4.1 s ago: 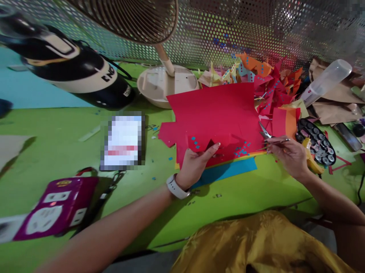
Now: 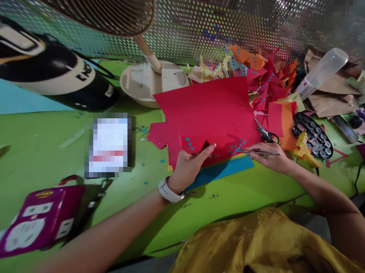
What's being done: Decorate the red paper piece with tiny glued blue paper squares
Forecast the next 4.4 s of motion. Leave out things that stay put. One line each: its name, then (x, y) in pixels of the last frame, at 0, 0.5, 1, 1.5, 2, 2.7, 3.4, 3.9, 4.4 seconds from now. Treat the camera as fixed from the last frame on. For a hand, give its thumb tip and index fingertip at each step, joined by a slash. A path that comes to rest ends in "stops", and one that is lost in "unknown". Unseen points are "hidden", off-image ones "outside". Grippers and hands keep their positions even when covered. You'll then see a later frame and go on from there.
metal tweezers: (261, 152) (259, 154) (268, 151) (242, 142) (240, 145) (244, 136) stops
tiny blue paper square: hidden hidden (240, 149) (210, 138) stops
right hand: (250, 155)/(246, 152) (250, 156)/(246, 153) (255, 152)/(252, 151) (228, 144)/(223, 141) (226, 146)/(220, 142) (231, 140)/(231, 136) stops

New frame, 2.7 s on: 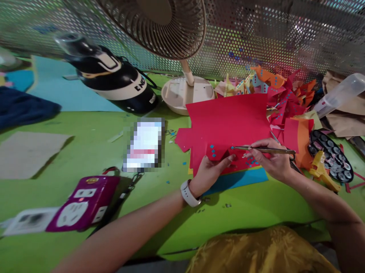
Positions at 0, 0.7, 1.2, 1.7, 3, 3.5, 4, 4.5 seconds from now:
metal tweezers: (265, 149) (266, 150) (267, 150) (266, 151) (267, 151) (306, 144) (285, 170) (286, 179)
left hand: (235, 157)/(234, 156) (235, 159)/(234, 156) (235, 159)/(234, 155) (235, 158)/(234, 155) (235, 159)/(234, 157) (234, 158)/(232, 157) (233, 165)/(234, 158) (234, 160)/(234, 157)
right hand: (251, 152)/(252, 148) (251, 153)/(251, 149) (251, 153)/(251, 149) (251, 153)/(250, 150) (250, 153)/(250, 150) (280, 146)/(279, 137) (284, 169)/(271, 166) (321, 181)/(322, 163)

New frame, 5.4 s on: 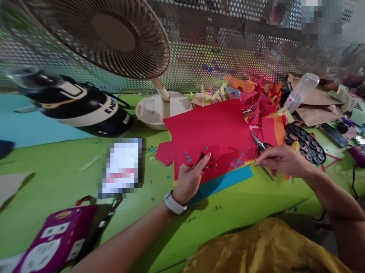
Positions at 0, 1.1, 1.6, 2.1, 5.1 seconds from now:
yellow hot glue gun: hidden (310, 140) (248, 151) (244, 158) (243, 160)
tiny blue paper square: (206, 149) (210, 151) (212, 150) stops
left hand: (211, 157)/(209, 154) (215, 161)/(212, 157) (215, 158)/(216, 157) (217, 159)/(218, 159) (219, 160)/(220, 159)
right hand: (258, 163)/(254, 168) (305, 146)/(300, 145) (239, 163)/(239, 160) (237, 170)/(239, 167) (238, 168)/(242, 168)

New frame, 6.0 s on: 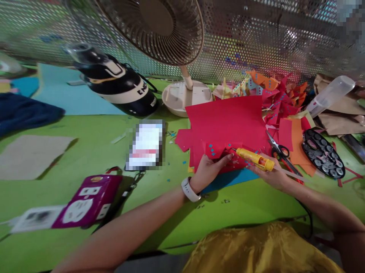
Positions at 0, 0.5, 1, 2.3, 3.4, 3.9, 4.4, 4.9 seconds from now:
metal tweezers: hidden hidden (276, 173) (281, 168) (275, 168) (271, 168) stops
yellow hot glue gun: (256, 162) (255, 164) (296, 150) (319, 161) stops

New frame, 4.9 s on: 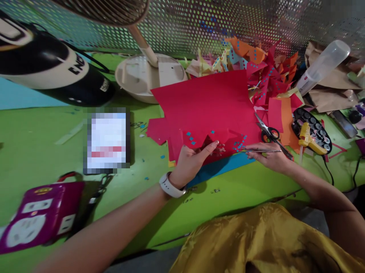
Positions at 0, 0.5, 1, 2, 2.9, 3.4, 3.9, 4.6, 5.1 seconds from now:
metal tweezers: (260, 151) (260, 151) (260, 149) (248, 142) (252, 142) (249, 143) (252, 133) (249, 132) (249, 130)
tiny blue paper square: hidden hidden (236, 150) (217, 136) (220, 138) (218, 141) (218, 141) (218, 140) (215, 139)
right hand: (249, 154)/(244, 150) (249, 153)/(243, 150) (249, 153)/(244, 150) (231, 144)/(225, 140) (233, 143)/(228, 141) (231, 145)/(225, 143) (235, 138)/(233, 136) (235, 136)/(236, 132) (234, 132)/(236, 130)

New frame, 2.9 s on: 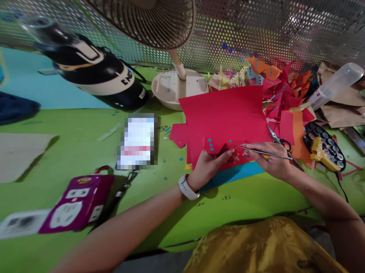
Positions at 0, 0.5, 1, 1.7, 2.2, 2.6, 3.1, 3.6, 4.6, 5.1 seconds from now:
metal tweezers: (265, 152) (262, 153) (265, 144) (263, 143) stops
right hand: (248, 152)/(243, 149) (246, 154)/(240, 152) (251, 147)/(248, 145) (250, 145)/(251, 142) stops

